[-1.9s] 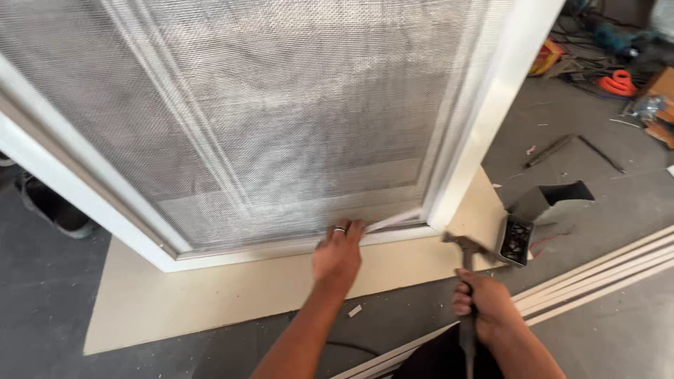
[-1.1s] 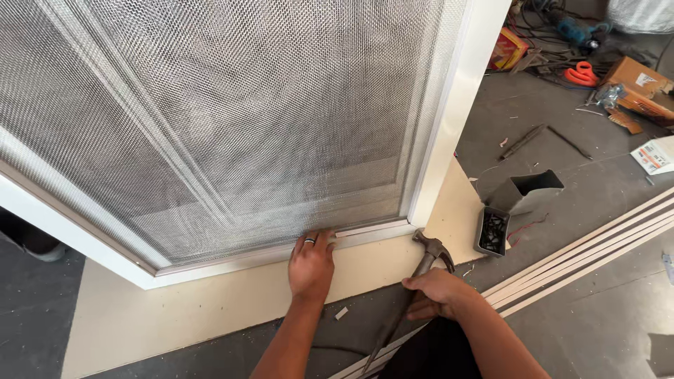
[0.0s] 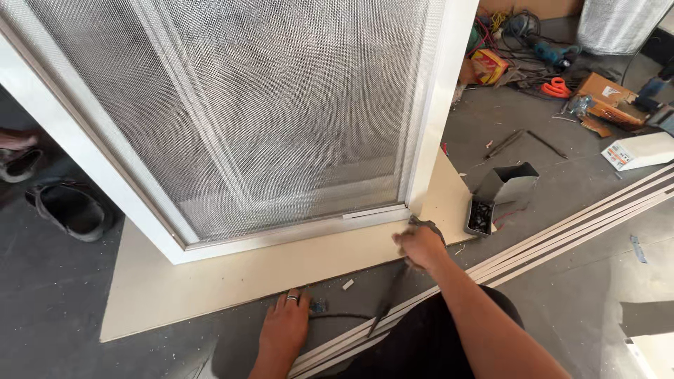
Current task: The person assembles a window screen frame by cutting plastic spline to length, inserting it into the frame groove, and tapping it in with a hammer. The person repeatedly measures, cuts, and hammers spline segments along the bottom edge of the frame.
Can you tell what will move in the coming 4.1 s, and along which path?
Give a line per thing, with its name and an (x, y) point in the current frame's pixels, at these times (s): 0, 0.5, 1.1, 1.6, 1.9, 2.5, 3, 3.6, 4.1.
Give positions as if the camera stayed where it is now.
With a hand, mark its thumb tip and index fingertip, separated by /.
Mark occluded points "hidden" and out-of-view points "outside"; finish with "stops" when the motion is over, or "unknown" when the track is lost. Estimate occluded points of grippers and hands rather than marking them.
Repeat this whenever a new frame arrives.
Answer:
blue cutting blade: (316, 307) (332, 281) (352, 223) (352, 239) stops
left hand: (304, 309)/(305, 294) (325, 279)/(322, 277) (346, 224)/(345, 213) (340, 236)/(340, 212) (340, 237)/(338, 214) (420, 188)/(428, 174) (405, 197)/(410, 187) (405, 196)/(408, 188) (354, 218)/(346, 206)
right hand: (394, 239)/(399, 250) (345, 271)/(346, 270) (407, 205)/(419, 195) (402, 199)/(421, 196) (399, 201)/(420, 196) (403, 207)/(419, 195) (397, 204)/(416, 197) (400, 205)/(419, 197) (420, 214)/(421, 209)

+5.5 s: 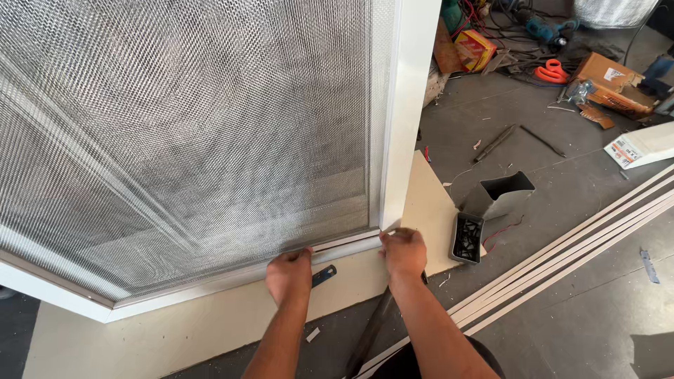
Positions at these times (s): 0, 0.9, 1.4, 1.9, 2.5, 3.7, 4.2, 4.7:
short white plastic spline: (345, 241) (348, 244) (347, 243) (347, 241) (348, 242) (316, 258) (247, 332) (230, 329)
blue cutting blade: (322, 276) (315, 286) (343, 270) (325, 263) (323, 263) (326, 258) (267, 319) (295, 307)
left hand: (308, 249)/(303, 255) (311, 251)/(306, 262) (312, 252)/(308, 262) (310, 250)/(307, 258) (311, 249)/(307, 261) (293, 266)/(289, 269) (244, 331)/(245, 326) (229, 333)/(226, 323)
right hand: (385, 236)/(393, 233) (327, 293)/(321, 281) (341, 285)/(349, 274) (323, 274)/(329, 272) (324, 273)/(328, 271) (324, 269)/(326, 258) (252, 338)/(259, 337) (285, 321)/(287, 317)

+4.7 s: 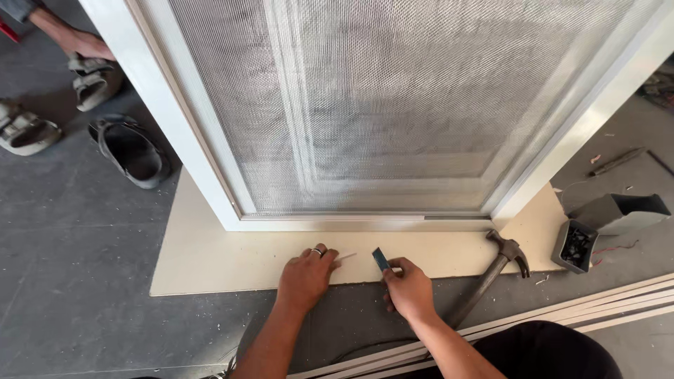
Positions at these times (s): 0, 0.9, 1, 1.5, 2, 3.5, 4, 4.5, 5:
short white plastic spline: (337, 260) (352, 261) (352, 261) (352, 260) (355, 252) (355, 255) (357, 255) (358, 260) (348, 269)
blue cutting blade: (383, 263) (371, 254) (371, 254) (370, 254) (368, 253) (362, 253) (368, 257) (370, 264) (378, 323)
left hand: (337, 263)/(334, 255) (355, 258)/(347, 262) (355, 258)/(346, 262) (354, 258)/(344, 261) (354, 258)/(347, 259) (349, 264)/(348, 259) (352, 262)/(347, 257) (353, 263)/(348, 261) (348, 272)/(347, 270)
right hand: (386, 269)/(385, 267) (375, 263)/(380, 257) (376, 264)/(380, 257) (376, 264)/(380, 258) (373, 263)/(379, 262) (374, 267)/(376, 259) (377, 270)/(375, 257) (377, 276)/(374, 259) (384, 292)/(391, 272)

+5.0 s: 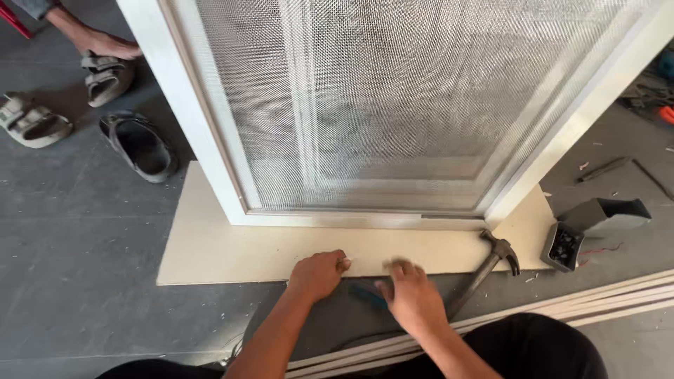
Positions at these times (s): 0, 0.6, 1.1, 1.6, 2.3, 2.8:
short white plastic spline: (344, 263) (353, 280) (369, 275) (380, 269) (444, 215) (444, 218)
left hand: (344, 266)/(343, 265) (352, 279)/(349, 280) (369, 281)/(366, 272) (370, 275)/(378, 262) (409, 232)/(411, 212) (411, 231)/(420, 214)
right hand: (379, 284)/(385, 265) (365, 277)/(376, 279) (380, 276)/(384, 277) (393, 268)/(392, 269) (476, 214)/(472, 218) (466, 220)/(459, 221)

